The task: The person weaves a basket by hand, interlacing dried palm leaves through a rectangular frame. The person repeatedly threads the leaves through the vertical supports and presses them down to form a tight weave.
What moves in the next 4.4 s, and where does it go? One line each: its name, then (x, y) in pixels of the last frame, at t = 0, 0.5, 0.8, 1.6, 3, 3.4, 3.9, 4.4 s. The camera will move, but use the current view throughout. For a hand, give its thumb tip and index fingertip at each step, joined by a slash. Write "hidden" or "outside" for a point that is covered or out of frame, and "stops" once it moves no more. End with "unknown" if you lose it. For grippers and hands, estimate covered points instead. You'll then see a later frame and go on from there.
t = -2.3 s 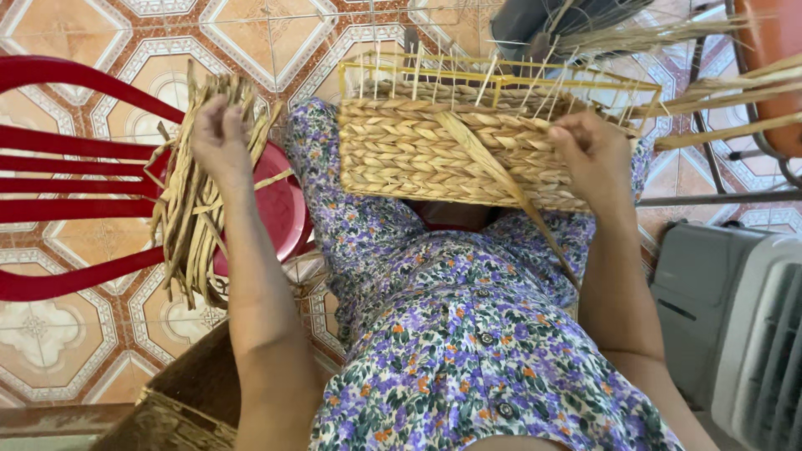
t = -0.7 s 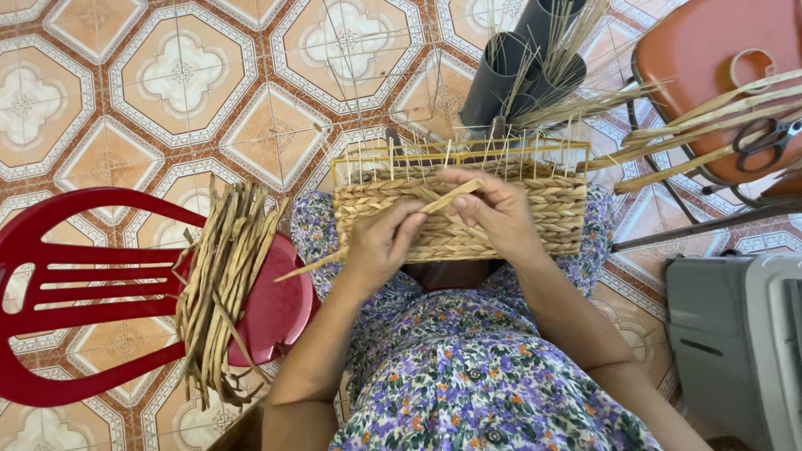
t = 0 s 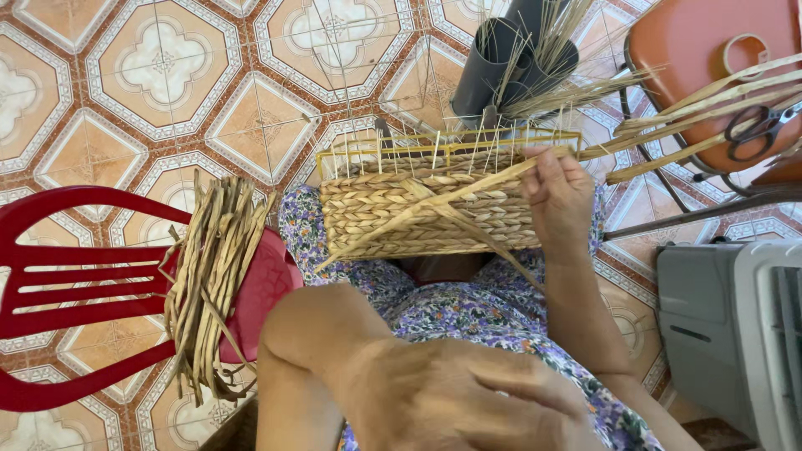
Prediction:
woven basket with yellow wire frame: (446, 200) (455, 189) stops
dried palm leaf strip: (432, 204) (475, 165) (493, 177) (536, 166) (553, 201) (519, 189) (477, 174) (543, 193)
dried palm leaf strip: (482, 236) (482, 236) (482, 236) (482, 236) (550, 139) (473, 257) (482, 248) (510, 252)
left hand: outside (376, 176)/(378, 163) (418, 169)/(414, 158) (416, 172)/(409, 166) (424, 159)/(425, 163) (438, 162)/(441, 159) (423, 151)/(427, 145) (438, 156)/(442, 154)

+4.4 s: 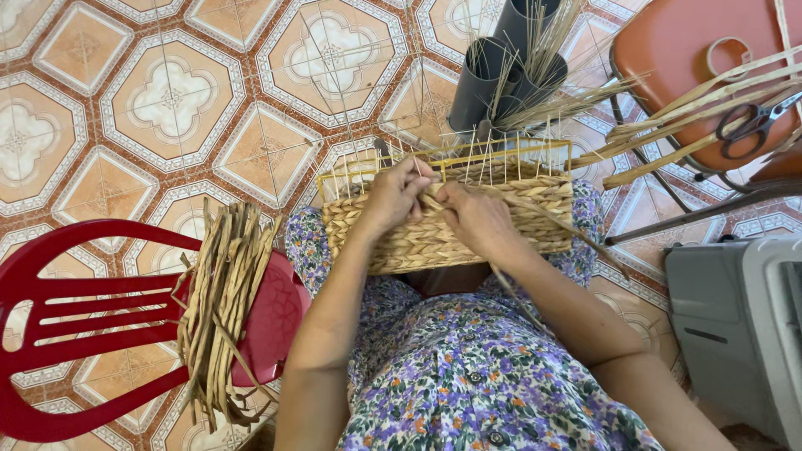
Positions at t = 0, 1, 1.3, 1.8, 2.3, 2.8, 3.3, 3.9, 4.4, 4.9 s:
dried palm leaf strip: (533, 209) (536, 227) (456, 207) (456, 214) (459, 217) (472, 225) (475, 226) (483, 233) (488, 240) (496, 247)
dried palm leaf strip: (499, 274) (412, 115) (409, 147) (415, 156) (401, 156) (394, 148) (412, 155) (424, 165) (467, 174) (576, 196)
left hand: (428, 180)/(431, 177) (439, 191)/(428, 190) (442, 180)/(435, 181) (438, 187)/(442, 186) (441, 186)/(436, 186) (441, 187)/(437, 191) (440, 186)/(437, 189) (439, 186)/(437, 185) (431, 188)/(436, 181) (413, 196)/(422, 185)
right hand: (442, 212)/(444, 196) (437, 176)/(438, 167) (458, 177)/(459, 169) (451, 181)/(459, 168) (462, 176)/(460, 170) (460, 174)/(459, 172) (470, 170)/(467, 172) (488, 173)/(483, 175) (497, 184)/(491, 185) (604, 179)/(587, 183)

